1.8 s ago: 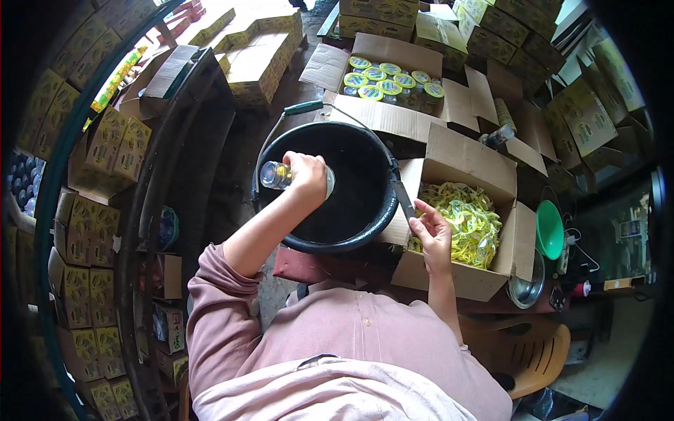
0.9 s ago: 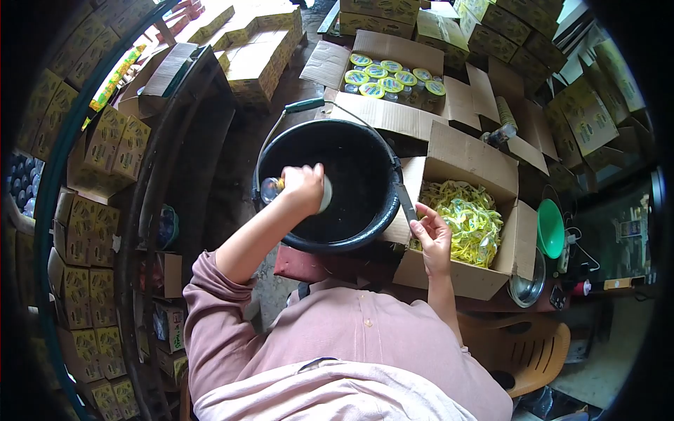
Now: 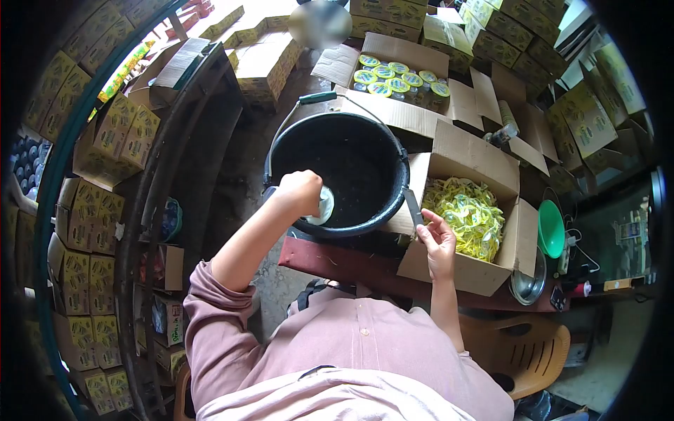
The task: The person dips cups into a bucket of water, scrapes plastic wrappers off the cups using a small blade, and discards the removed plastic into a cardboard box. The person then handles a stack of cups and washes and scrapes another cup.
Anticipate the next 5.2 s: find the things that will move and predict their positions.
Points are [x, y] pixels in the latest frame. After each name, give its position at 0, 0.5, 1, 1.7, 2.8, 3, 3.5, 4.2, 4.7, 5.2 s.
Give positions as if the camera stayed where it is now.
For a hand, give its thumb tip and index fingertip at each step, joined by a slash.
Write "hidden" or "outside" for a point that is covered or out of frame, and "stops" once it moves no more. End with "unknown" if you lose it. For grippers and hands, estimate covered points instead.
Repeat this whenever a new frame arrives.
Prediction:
clear plastic cup with yellow rim: [313, 203] [322, 199] [318, 202] [310, 201] [349, 163] [352, 167] [351, 165] [346, 164] [349, 156] [336, 135]
small metal blade: [414, 208] [421, 220] [412, 212] [417, 188] [376, 155] [377, 156] [373, 156] [369, 152] [371, 147] [363, 126]
printed yellow plastic lid film: [322, 205] [333, 199] [327, 203] [321, 202] [353, 158] [356, 161] [358, 159] [352, 155] [356, 147] [344, 129]
left hand: [313, 217]/[307, 198] [327, 210]/[318, 189] [319, 216]/[313, 190] [311, 217]/[305, 194] [358, 180]/[340, 141] [365, 184]/[348, 143] [365, 177]/[346, 150] [360, 176]/[345, 154] [361, 171]/[337, 139] [347, 153]/[320, 117]
right hand: [417, 227]/[422, 211] [424, 240]/[428, 224] [416, 230]/[421, 216] [421, 206]/[425, 191] [405, 166]/[396, 156] [402, 165]/[394, 156] [392, 159]/[386, 151] [386, 159]/[377, 152] [387, 148]/[382, 141] [383, 137]/[376, 124]

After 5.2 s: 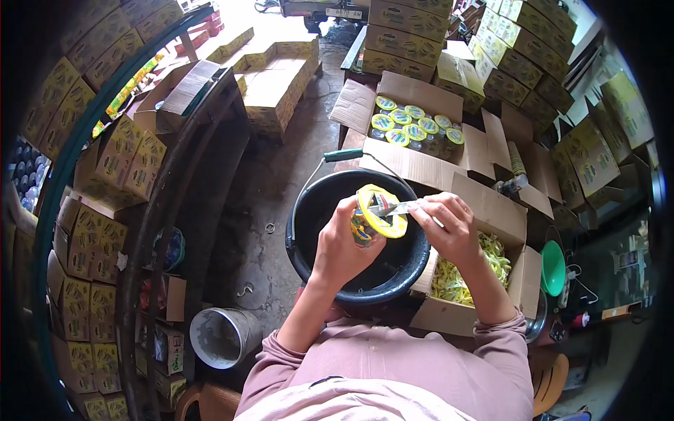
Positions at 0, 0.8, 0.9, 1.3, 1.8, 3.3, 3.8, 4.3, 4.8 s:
clear plastic cup with yellow rim: [374, 217] [379, 235] [374, 239] [360, 251] [356, 265] [320, 253] [318, 252] [353, 242] [373, 266]
small metal blade: [402, 208] [397, 228] [395, 230] [383, 236] [382, 243] [355, 236] [356, 235] [376, 236] [401, 246]
printed yellow plastic lid film: [382, 210] [387, 226] [383, 230] [374, 238] [373, 243] [345, 235] [344, 232] [366, 233] [391, 248]
left hand: [383, 233]/[360, 198] [391, 257]/[378, 227] [384, 262]/[378, 231] [367, 271]/[376, 238] [364, 276]/[379, 245] [322, 270]/[347, 246] [314, 257]/[350, 256] [356, 262]/[355, 224] [379, 289]/[390, 255]
right hand: [420, 221]/[417, 209] [413, 235]/[406, 223] [409, 238]/[399, 229] [394, 243]/[385, 235] [396, 248]/[385, 240] [365, 240]/[359, 219] [360, 240]/[358, 216] [387, 239]/[379, 218] [412, 248]/[402, 230]

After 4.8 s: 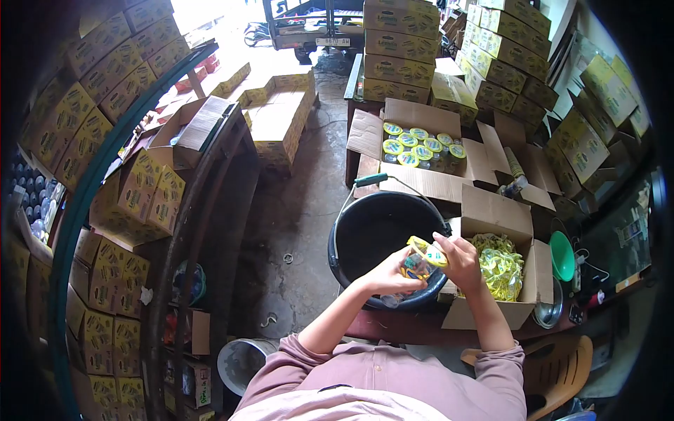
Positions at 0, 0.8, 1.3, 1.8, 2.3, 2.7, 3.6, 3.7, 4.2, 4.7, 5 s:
clear plastic cup with yellow rim: [415, 268] [419, 252] [420, 250] [428, 269] [419, 244] [419, 237] [427, 245] [429, 246] [431, 243] [433, 246] [451, 255]
small metal blade: [436, 248] [435, 240] [437, 237] [435, 231] [438, 219] [453, 216] [465, 239] [452, 237] [443, 233] [442, 238] [456, 244]
printed yellow plastic lid film: [428, 252] [425, 242] [427, 240] [437, 247] [428, 228] [452, 221] [468, 240] [453, 237] [443, 235] [438, 241] [455, 248]
left hand: [424, 287]/[426, 258] [425, 270]/[419, 234] [433, 270]/[431, 239] [433, 287]/[441, 277] [423, 259]/[422, 223] [433, 263]/[428, 223] [431, 270]/[428, 223] [431, 270]/[429, 225] [433, 267]/[433, 223] [439, 267]/[440, 232] [453, 278]/[457, 240]
right hand: [444, 249]/[437, 234] [447, 238]/[440, 223] [449, 236]/[443, 221] [445, 236]/[439, 225] [451, 228]/[444, 224] [471, 221]/[469, 217] [484, 239]/[484, 235] [475, 235]/[472, 232] [463, 237]/[460, 227] [454, 242]/[452, 234] [467, 245]/[468, 238]

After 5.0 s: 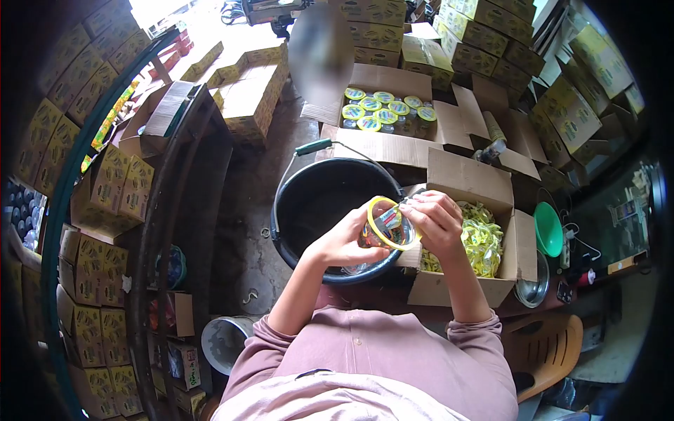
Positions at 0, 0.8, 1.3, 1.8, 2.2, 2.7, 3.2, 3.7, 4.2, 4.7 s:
clear plastic cup with yellow rim: [385, 227] [447, 269] [454, 263] [449, 263] [449, 260] [457, 237] [461, 233] [465, 236] [469, 242] [471, 242]
small metal blade: [393, 215] [476, 239] [483, 230] [477, 232] [476, 237] [492, 226] [493, 235] [491, 235] [495, 227] [496, 234]
printed yellow plastic lid film: [391, 219] [466, 233] hidden hidden hidden hidden hidden hidden hidden hidden
left hand: [386, 256]/[396, 210] [453, 289]/[455, 259] [465, 282]/[458, 253] [460, 282]/[455, 250] [459, 279]/[454, 246] [469, 256]/[460, 222] [470, 250]/[463, 213] [471, 251]/[466, 216] [472, 259]/[471, 223] [473, 261]/[471, 224]
right hand: [409, 215]/[406, 208] [477, 253]/[479, 237] [476, 245]/[487, 223] [473, 247]/[480, 228] [476, 251]/[492, 221] [489, 236]/[492, 229] [487, 246]/[496, 238] [487, 246]/[497, 236] [492, 239]/[501, 228] [492, 248]/[499, 239]

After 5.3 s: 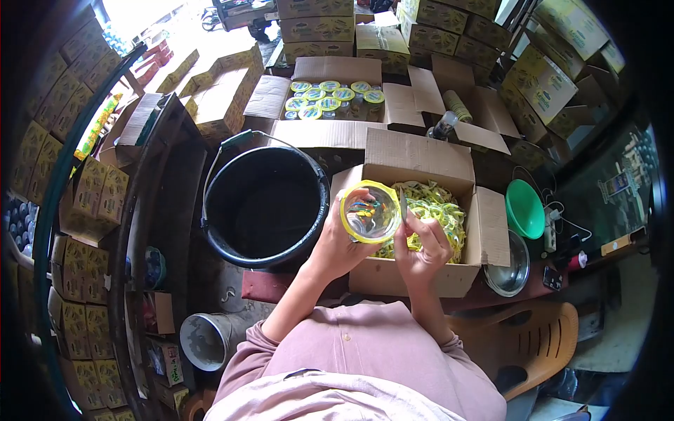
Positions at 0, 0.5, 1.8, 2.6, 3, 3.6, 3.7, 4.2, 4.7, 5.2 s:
clear plastic cup with yellow rim: [370, 213] [368, 210] [378, 213] [384, 210] [383, 210] [382, 219] [383, 218] [387, 221] [394, 224] [397, 223]
small metal blade: [403, 207] [405, 212] [415, 213] [416, 209] [415, 213] [420, 209] [423, 211] [423, 211] [427, 206] [424, 202]
left hand: [382, 240]/[363, 193] [379, 237]/[361, 192] [387, 241]/[381, 193] [377, 233]/[379, 189] [388, 239]/[375, 186] [385, 252]/[377, 200] [385, 248]/[377, 196] [389, 255]/[381, 199] [396, 256]/[393, 204] [397, 248]/[398, 202]
right hand: [402, 224]/[406, 209] [401, 227]/[406, 215] [409, 228]/[416, 217] [410, 228]/[416, 214] [406, 231]/[415, 216] [415, 228]/[422, 212] [415, 230]/[422, 214] [416, 231]/[424, 214] [424, 226]/[429, 212] [424, 220]/[428, 207]

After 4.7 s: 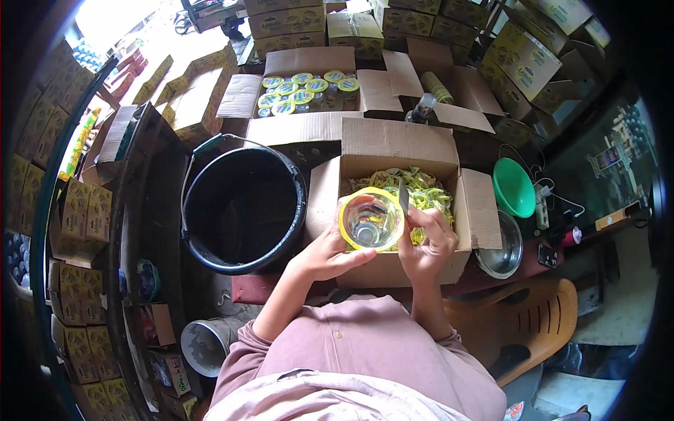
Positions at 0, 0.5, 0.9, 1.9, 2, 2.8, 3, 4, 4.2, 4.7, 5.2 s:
clear plastic cup with yellow rim: [371, 220] [374, 219] [371, 204] [372, 206] [372, 204] [365, 206] [367, 207] [370, 203] stops
left hand: [374, 254]/[367, 198] [374, 247]/[374, 196] [386, 235]/[374, 187] [388, 235]/[366, 187] [387, 230]/[367, 190] [382, 234]/[366, 184] [381, 235]/[367, 186] [377, 231]/[363, 181] [378, 230]/[365, 183] [379, 230]/[366, 183] [382, 227]/[358, 181]

